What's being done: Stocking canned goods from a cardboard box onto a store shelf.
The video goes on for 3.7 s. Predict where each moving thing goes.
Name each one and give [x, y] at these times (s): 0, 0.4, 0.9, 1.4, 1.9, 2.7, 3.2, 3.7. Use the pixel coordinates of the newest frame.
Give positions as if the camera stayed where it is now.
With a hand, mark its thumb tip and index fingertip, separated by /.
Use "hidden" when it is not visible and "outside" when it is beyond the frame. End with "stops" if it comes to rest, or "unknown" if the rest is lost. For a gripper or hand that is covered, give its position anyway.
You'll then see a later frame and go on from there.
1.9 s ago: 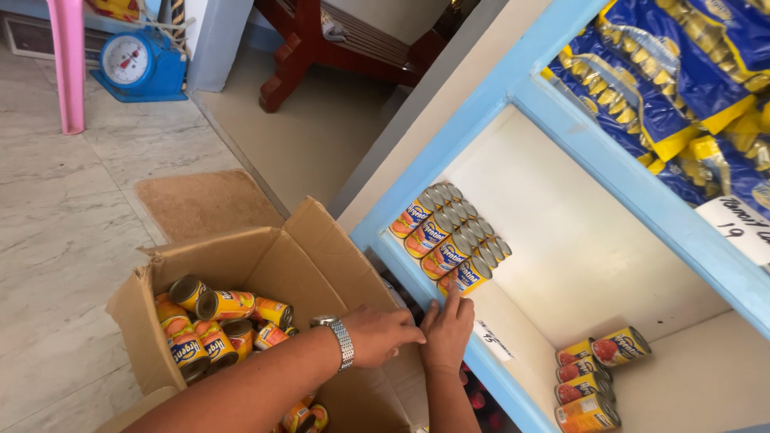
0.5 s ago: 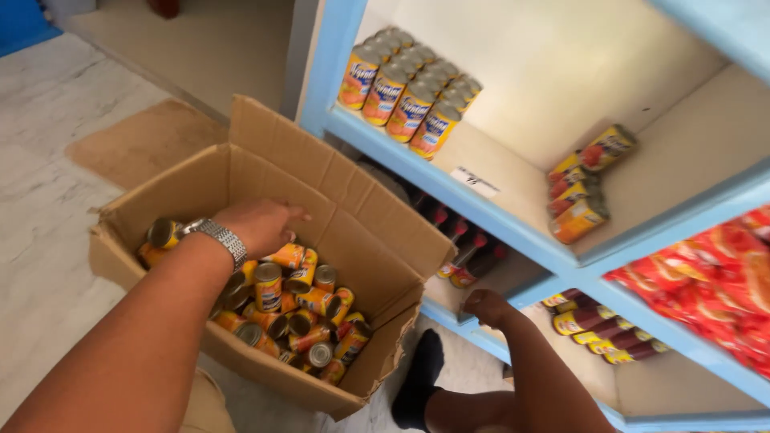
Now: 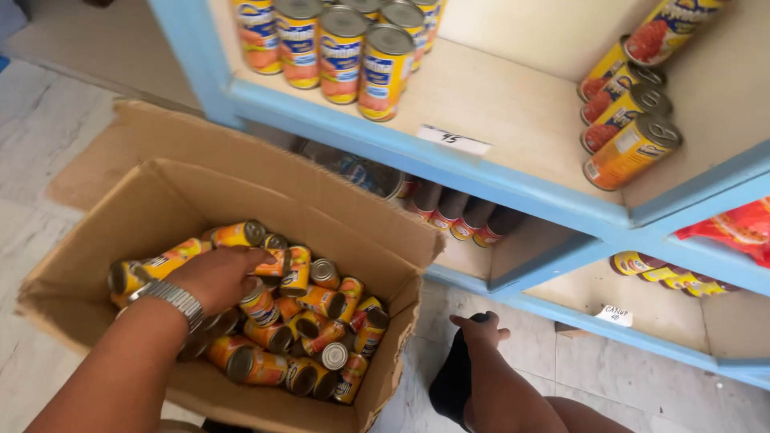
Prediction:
yellow Argentina meat loaf can: [346, 298] [346, 298] [346, 298] [346, 298] [346, 298] [346, 298] [330, 295] [311, 291]
left hand: [254, 283]/[271, 256] [284, 276]/[302, 254] [278, 276]/[292, 253] [265, 277]/[284, 253] [273, 284]/[290, 260] [248, 272]/[263, 246] [237, 259]/[252, 240] [244, 263]/[260, 242]
right hand: [451, 316]/[489, 313] [456, 328]/[478, 324] [439, 335]/[464, 342] [456, 297]/[461, 299] [517, 290]/[526, 269] [317, 265]/[319, 260] [308, 310]/[311, 274] [323, 276]/[306, 269]

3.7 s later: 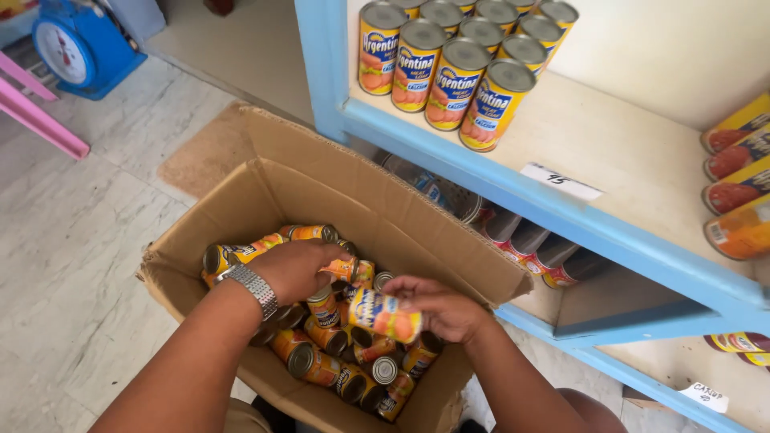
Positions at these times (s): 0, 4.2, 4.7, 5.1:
yellow Argentina meat loaf can: [385, 315] [440, 277] stops
left hand: [327, 277]/[344, 256] [411, 306]/[444, 274] [411, 306]/[446, 268] [416, 314]/[445, 269]

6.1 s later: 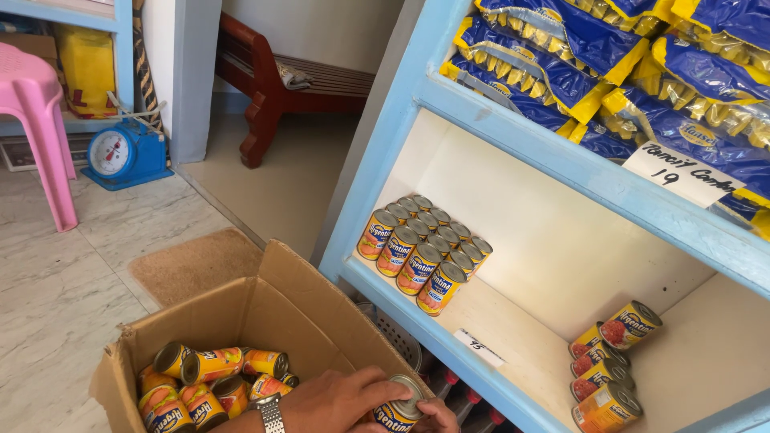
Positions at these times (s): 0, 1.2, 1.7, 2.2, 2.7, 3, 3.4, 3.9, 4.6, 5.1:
yellow Argentina meat loaf can: [398, 407] [398, 406] [397, 406] [397, 406] [397, 406] [396, 405] [397, 406] [396, 406] [465, 386] [515, 287]
left hand: outside/[406, 393] outside/[405, 392] outside/[405, 393] outside/[403, 392] outside/[402, 391] outside/[402, 390] outside/[402, 391] outside/[403, 389] outside/[421, 389] [417, 408]/[434, 383]

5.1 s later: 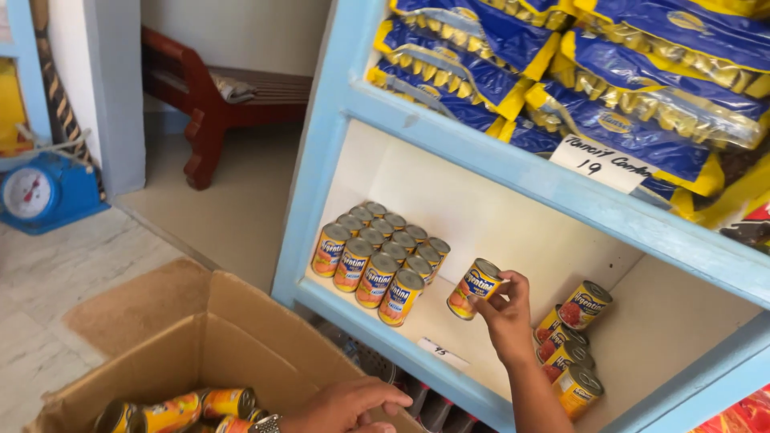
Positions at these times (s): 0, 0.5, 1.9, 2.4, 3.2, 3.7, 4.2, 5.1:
yellow Argentina meat loaf can: [474, 289] [468, 284] [479, 269] [479, 269] [461, 269] [449, 271] stops
left hand: [387, 432]/[403, 402] [444, 344]/[454, 331] [453, 289]/[466, 262] [454, 290]/[468, 264] [296, 431]/[311, 414] outside/[270, 430] outside/[268, 428] outside/[274, 428]
right hand: [476, 298]/[502, 275] [458, 291]/[477, 271] [455, 282]/[468, 260] [456, 283]/[468, 257] [456, 286]/[471, 262] [500, 279]/[521, 261] outside outside/[319, 432]

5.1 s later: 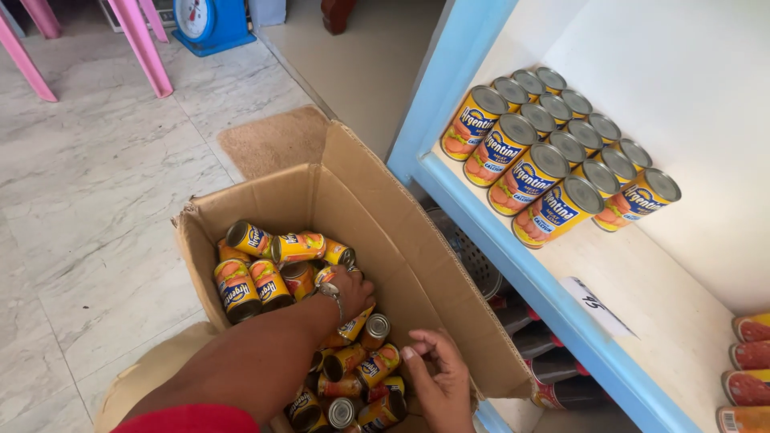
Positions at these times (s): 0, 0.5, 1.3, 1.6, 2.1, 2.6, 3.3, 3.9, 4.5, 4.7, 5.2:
yellow Argentina meat loaf can: hidden [398, 328] [427, 368] [442, 373] [484, 367] [692, 323] [676, 263] [666, 237] [672, 233] [672, 233] [688, 238]
left hand: [354, 316]/[366, 302] [389, 341]/[414, 300] [402, 380]/[448, 330] [419, 385]/[462, 350] [460, 408]/[502, 361] [660, 349]/[714, 317] [652, 266]/[683, 249] [636, 245]/[669, 228] [626, 241]/[675, 220] [626, 240]/[673, 220] [571, 274]/[630, 268]
right hand: [407, 354]/[411, 335] [415, 346]/[386, 348] [425, 376]/[468, 331] [439, 382]/[487, 352] [461, 374]/[511, 357] [622, 329]/[703, 312] [629, 270]/[677, 245] [612, 249]/[663, 219] [619, 245]/[672, 216] [621, 243]/[676, 215] [622, 251]/[697, 214]

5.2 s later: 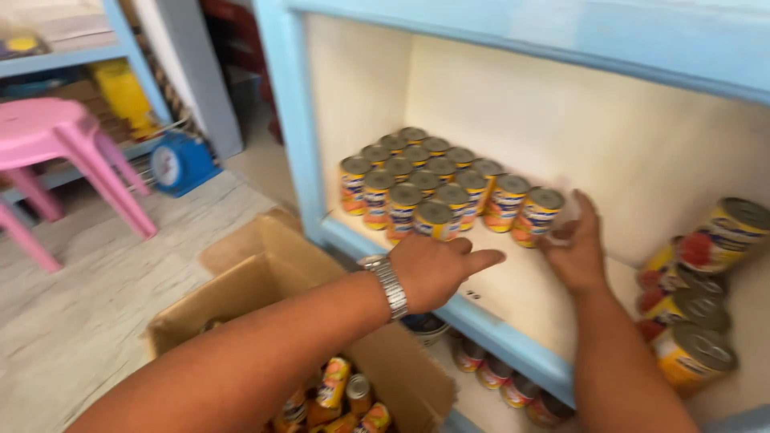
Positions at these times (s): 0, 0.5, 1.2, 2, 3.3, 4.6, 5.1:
yellow Argentina corned beef can: hidden hidden hidden hidden hidden [382, 398] outside
left hand: [453, 271]/[497, 253] [299, 323]/[312, 304] [321, 379]/[338, 360] [331, 371]/[346, 351] [337, 351]/[341, 348] [369, 417]/[400, 360] outside/[425, 381]
right hand: [536, 242]/[578, 193] [595, 320]/[637, 310] [436, 389]/[439, 383] [395, 390]/[396, 379] [387, 388]/[389, 380] [373, 417]/[396, 359] outside/[469, 398]

